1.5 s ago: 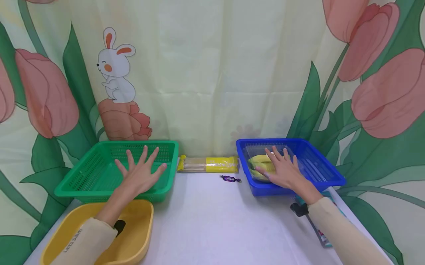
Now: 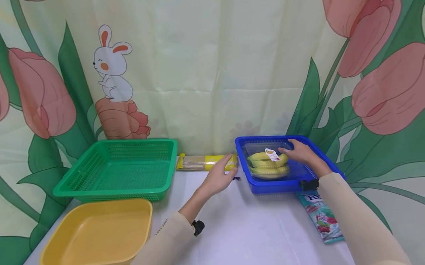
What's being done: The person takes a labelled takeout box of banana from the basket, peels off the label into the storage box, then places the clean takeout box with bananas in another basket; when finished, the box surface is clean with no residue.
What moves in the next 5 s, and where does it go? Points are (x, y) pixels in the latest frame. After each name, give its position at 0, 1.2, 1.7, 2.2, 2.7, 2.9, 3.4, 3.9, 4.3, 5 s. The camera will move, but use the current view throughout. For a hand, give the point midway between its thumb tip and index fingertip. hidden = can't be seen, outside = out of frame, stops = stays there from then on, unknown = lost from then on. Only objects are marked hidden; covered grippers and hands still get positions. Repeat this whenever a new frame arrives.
clear plastic takeout box of bananas: (268, 163) (268, 161) (267, 161) (268, 162) (270, 158) (270, 155) (271, 153) (264, 151) (250, 153) (230, 159)
white banana sticker label: (272, 155) (272, 155) (272, 155) (272, 154) (274, 150) (276, 146) (275, 143) (269, 139) (254, 142) (234, 149)
left hand: (237, 161) (250, 169) (251, 169) (250, 169) (247, 165) (243, 161) (230, 147) (227, 143) (222, 137) (205, 143)
right hand: (288, 145) (296, 152) (295, 154) (296, 153) (299, 150) (300, 148) (302, 143) (297, 140) (282, 141) (262, 148)

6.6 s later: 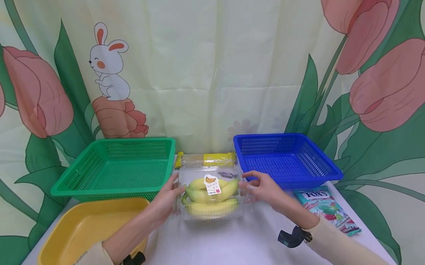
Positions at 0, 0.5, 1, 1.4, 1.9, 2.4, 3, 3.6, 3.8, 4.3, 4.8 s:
clear plastic takeout box of bananas: (211, 194) (210, 200) stops
white banana sticker label: (212, 185) (210, 193) (210, 197) stops
left hand: (183, 180) (183, 188) (182, 190) (189, 190) (192, 194) unknown
right hand: (242, 183) (240, 190) (240, 193) (244, 187) (224, 182) (210, 186) (206, 189) stops

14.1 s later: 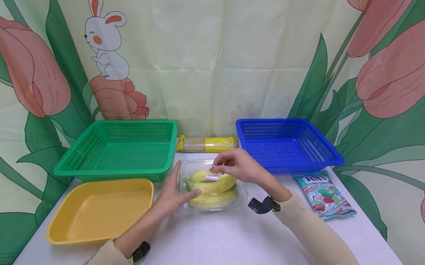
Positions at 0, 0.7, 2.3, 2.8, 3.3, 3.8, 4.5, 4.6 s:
white banana sticker label: (214, 174) (201, 176) (147, 188) (130, 193) (122, 200) (121, 208) stops
yellow plastic tub: (102, 211) (102, 211) hidden (111, 215) stops
left hand: (190, 175) (160, 179) unknown
right hand: (216, 171) (203, 172) (150, 184) (133, 190) (123, 197) (122, 205) (125, 207) (125, 206)

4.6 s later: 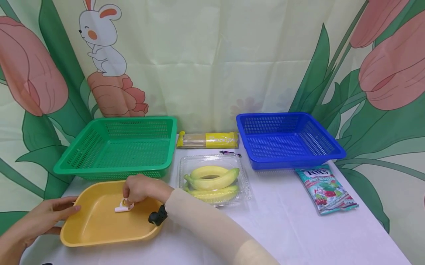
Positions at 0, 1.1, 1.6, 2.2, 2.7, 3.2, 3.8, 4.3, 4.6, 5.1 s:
right hand: (126, 204) (178, 169) (227, 160) (250, 165) (248, 167) (245, 168) (243, 170) (242, 172) (243, 172) (247, 166)

